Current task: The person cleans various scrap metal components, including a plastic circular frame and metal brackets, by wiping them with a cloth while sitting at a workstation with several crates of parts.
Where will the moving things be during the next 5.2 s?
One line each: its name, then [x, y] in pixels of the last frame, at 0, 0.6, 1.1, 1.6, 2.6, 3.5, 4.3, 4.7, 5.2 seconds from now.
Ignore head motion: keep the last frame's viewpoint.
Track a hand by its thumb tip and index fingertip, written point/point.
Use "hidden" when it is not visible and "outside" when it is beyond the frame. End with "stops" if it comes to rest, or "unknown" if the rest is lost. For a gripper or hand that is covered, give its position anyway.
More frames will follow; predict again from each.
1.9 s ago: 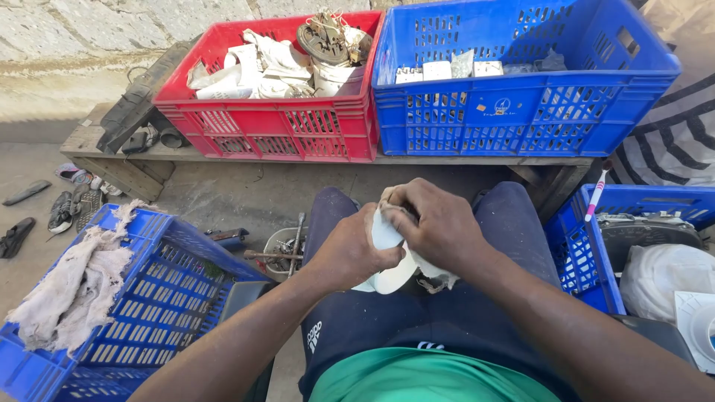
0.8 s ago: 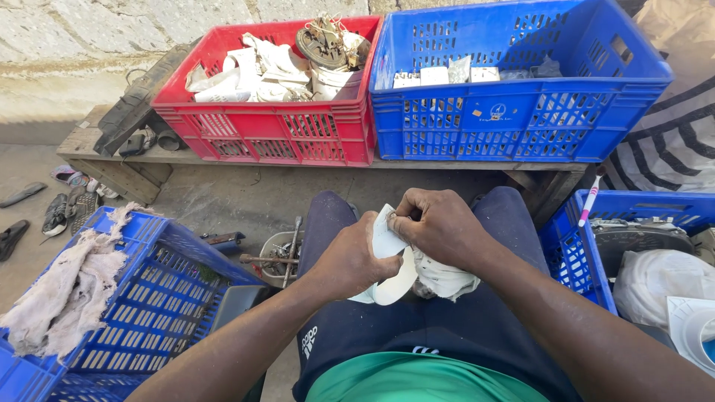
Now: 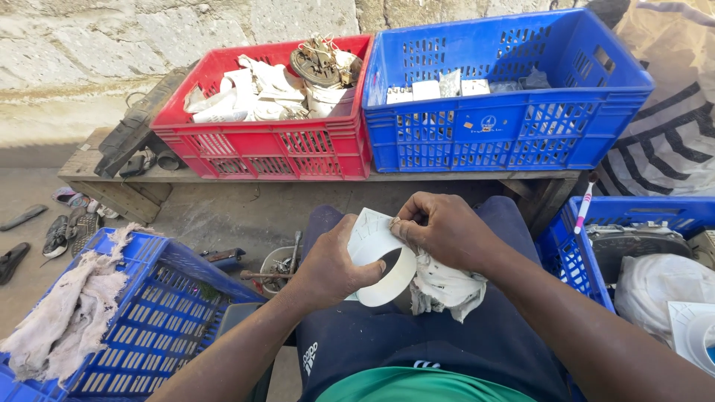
white square plastic frame with round collar: [381, 259] [342, 241] [311, 208] [317, 222] [278, 188] [282, 196] [291, 195] [288, 192] [305, 218]
dirty white wiping rag: [447, 286] [421, 270] [372, 235] [349, 269] [287, 238] [306, 310] [362, 265] [340, 297] [363, 281]
left hand: [384, 262]/[370, 236] [347, 234]/[329, 230] [307, 195]/[300, 181] [290, 189]/[339, 190] [215, 180]/[287, 185] [249, 187]/[294, 212] [245, 185]/[277, 202] [239, 183]/[270, 200] [276, 194]/[291, 210]
right hand: [398, 226]/[399, 225] [394, 203]/[399, 208] [342, 172]/[349, 174] [344, 212]/[347, 203] [268, 242]/[275, 233] [291, 263]/[286, 255] [369, 196]/[371, 195] [324, 234]/[325, 238] [354, 219]/[355, 221]

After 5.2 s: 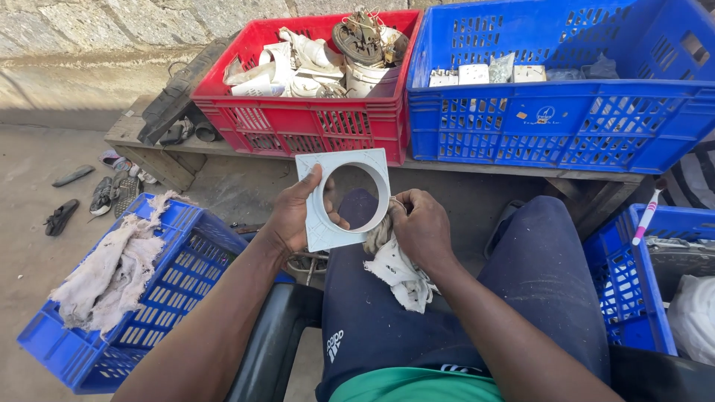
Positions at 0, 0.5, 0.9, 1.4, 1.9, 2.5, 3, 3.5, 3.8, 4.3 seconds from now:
white square plastic frame with round collar: [344, 198] [347, 220] [353, 219] [350, 215] [355, 223] [361, 221] [360, 220] [351, 184] [330, 198] [327, 202]
dirty white wiping rag: [398, 268] [394, 285] [399, 276] [401, 262] [430, 241] [397, 261] [408, 257] [370, 221] [396, 210] [402, 239]
left hand: [317, 170]/[331, 189] [344, 198]/[314, 193] [331, 212]/[316, 197] [322, 209]/[306, 189] [326, 220]/[316, 198] [335, 209]/[323, 191] [339, 213]/[330, 188] [354, 172]/[352, 154] [343, 164]/[344, 154] [349, 164]/[359, 169]
right hand: [394, 203]/[394, 205] [383, 261]/[374, 239] [380, 237]/[385, 234] [382, 225]/[390, 223] [424, 207]/[437, 205] [394, 239]/[400, 230] [401, 222]/[404, 218] [373, 184]/[372, 174] [415, 173]/[418, 168] [384, 212]/[387, 212]

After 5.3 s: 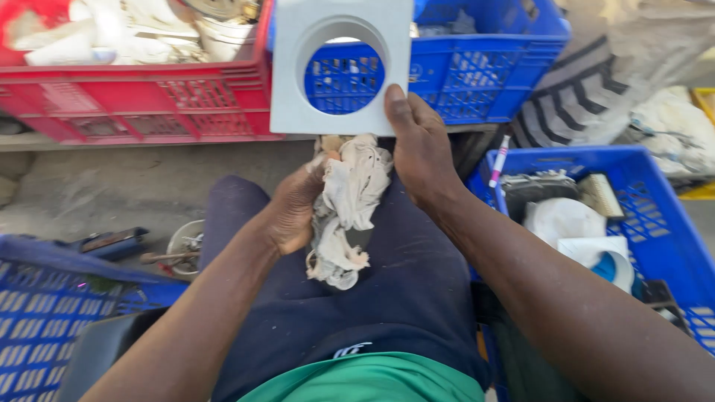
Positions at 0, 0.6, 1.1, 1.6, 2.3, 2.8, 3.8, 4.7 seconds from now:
white square plastic frame with round collar: [341, 67] [643, 117] [626, 239] [625, 238] [634, 207] [612, 145] [606, 129] [606, 129]
dirty white wiping rag: [349, 201] [322, 142] [330, 149] [320, 156] [311, 168] [308, 171] [315, 162] [290, 168]
white square plastic frame with round collar: [599, 262] [599, 262] [599, 262] [599, 262] [599, 262] [599, 262] [590, 259] [613, 184]
left hand: [337, 158]/[360, 158] [306, 122]/[310, 107] [318, 131]/[320, 119] [308, 136]/[311, 124] [295, 145]/[309, 138] [293, 150]/[302, 141] [299, 143]/[307, 129] [270, 147]/[285, 136]
right hand: [392, 84]/[369, 103] [669, 203]/[668, 208] [661, 297]/[660, 287] [657, 290]/[662, 289] [653, 251]/[659, 265] [574, 198]/[608, 193] [626, 257]/[616, 251] [596, 197]/[604, 202]

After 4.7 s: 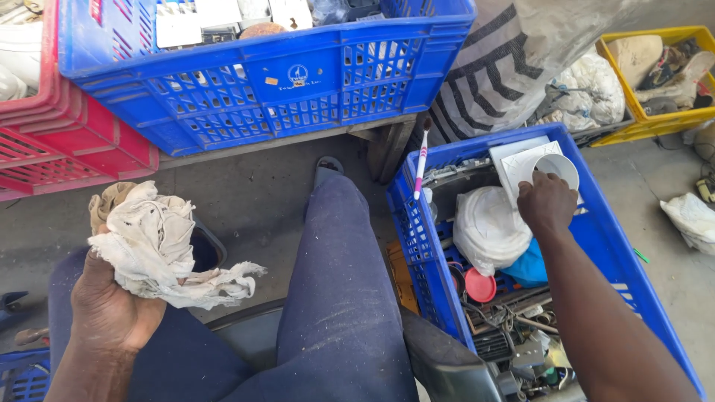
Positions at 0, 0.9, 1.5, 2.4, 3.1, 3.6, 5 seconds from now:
dirty white wiping rag: [151, 243] [203, 189] [183, 186] hidden [188, 175] [183, 202] [230, 222]
white square plastic frame with round collar: [541, 174] hidden hidden hidden hidden hidden [421, 204]
curved metal brake caliper bracket: hidden hidden outside outside outside [145, 82] [305, 139]
left hand: [102, 236]/[140, 195] [200, 194]/[181, 159] [151, 158]/[170, 154] unknown
right hand: [526, 181]/[534, 183] [303, 162]/[292, 117] [179, 191]/[183, 141] outside outside outside/[21, 22] [282, 102]/[272, 92]

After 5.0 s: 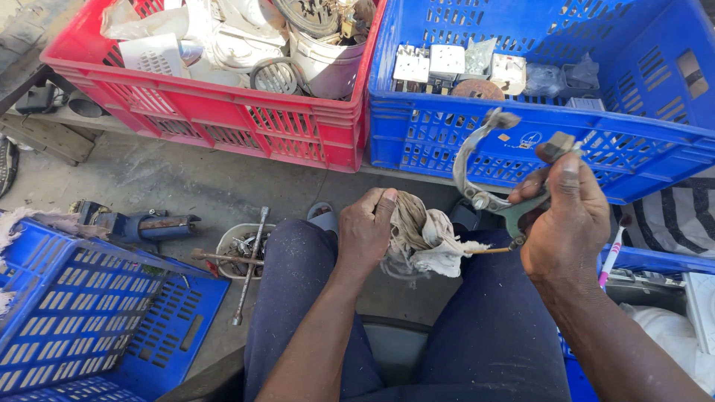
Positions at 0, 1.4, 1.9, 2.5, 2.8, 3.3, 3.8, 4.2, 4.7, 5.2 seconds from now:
dirty white wiping rag: [422, 237] [392, 244] [388, 240] [387, 253] [388, 259] [390, 249] [385, 250] [383, 243] [381, 247] [366, 220]
curved metal brake caliper bracket: [508, 190] [432, 216] [412, 227] [405, 233] [394, 228] [414, 228] [405, 239] [400, 240] [392, 250] [406, 220]
left hand: [390, 199]/[393, 201] [386, 215]/[389, 195] [373, 204]/[383, 202] [380, 203]/[379, 201] [372, 200]/[369, 194] [383, 205]/[396, 201] [354, 195]/[377, 214] [367, 193]/[377, 172] [371, 197]/[381, 199] [337, 188]/[353, 183]
right hand: [570, 166]/[540, 150] [490, 190]/[457, 187] [461, 196]/[431, 202] [441, 203]/[415, 213] [423, 202]/[402, 215] [464, 199]/[435, 205] [445, 196]/[414, 212] [413, 210]/[400, 230] [401, 218]/[395, 242] [434, 195]/[423, 222]

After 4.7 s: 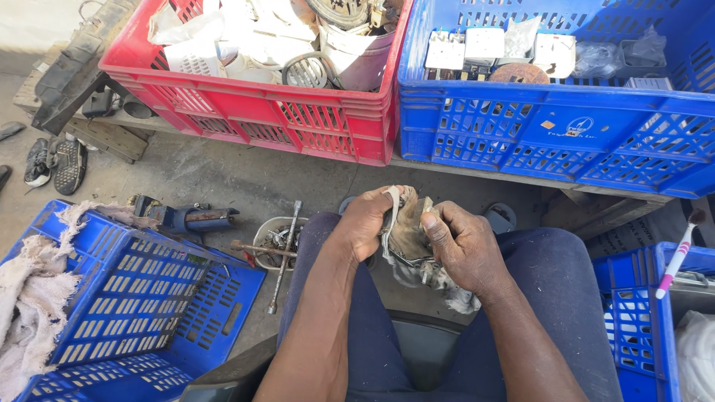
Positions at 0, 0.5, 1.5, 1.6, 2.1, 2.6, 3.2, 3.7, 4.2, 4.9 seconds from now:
dirty white wiping rag: [413, 240] [397, 212] [425, 237] [427, 238] [428, 240] [424, 232] [420, 218] [421, 230] [406, 226] [423, 238]
curved metal brake caliper bracket: [425, 243] [442, 213] [439, 242] [441, 244] [428, 236] [451, 230] [442, 243] [434, 255] [429, 238] [438, 249]
left hand: [403, 190]/[414, 191] [367, 180]/[384, 174] [410, 203]/[429, 181] [407, 191]/[421, 180] [393, 183]/[421, 183] [417, 190]/[432, 191] [413, 212]/[416, 187] [445, 217]/[445, 193] [413, 188]/[422, 191] [420, 205]/[417, 202]
right hand: [434, 210]/[427, 236] [470, 187]/[457, 215] [460, 193]/[439, 215] [458, 193]/[438, 215] [464, 189]/[444, 220] [479, 182]/[457, 215] [464, 176]/[456, 202] [469, 183]/[449, 206] [451, 179]/[433, 203] [449, 199]/[439, 211]

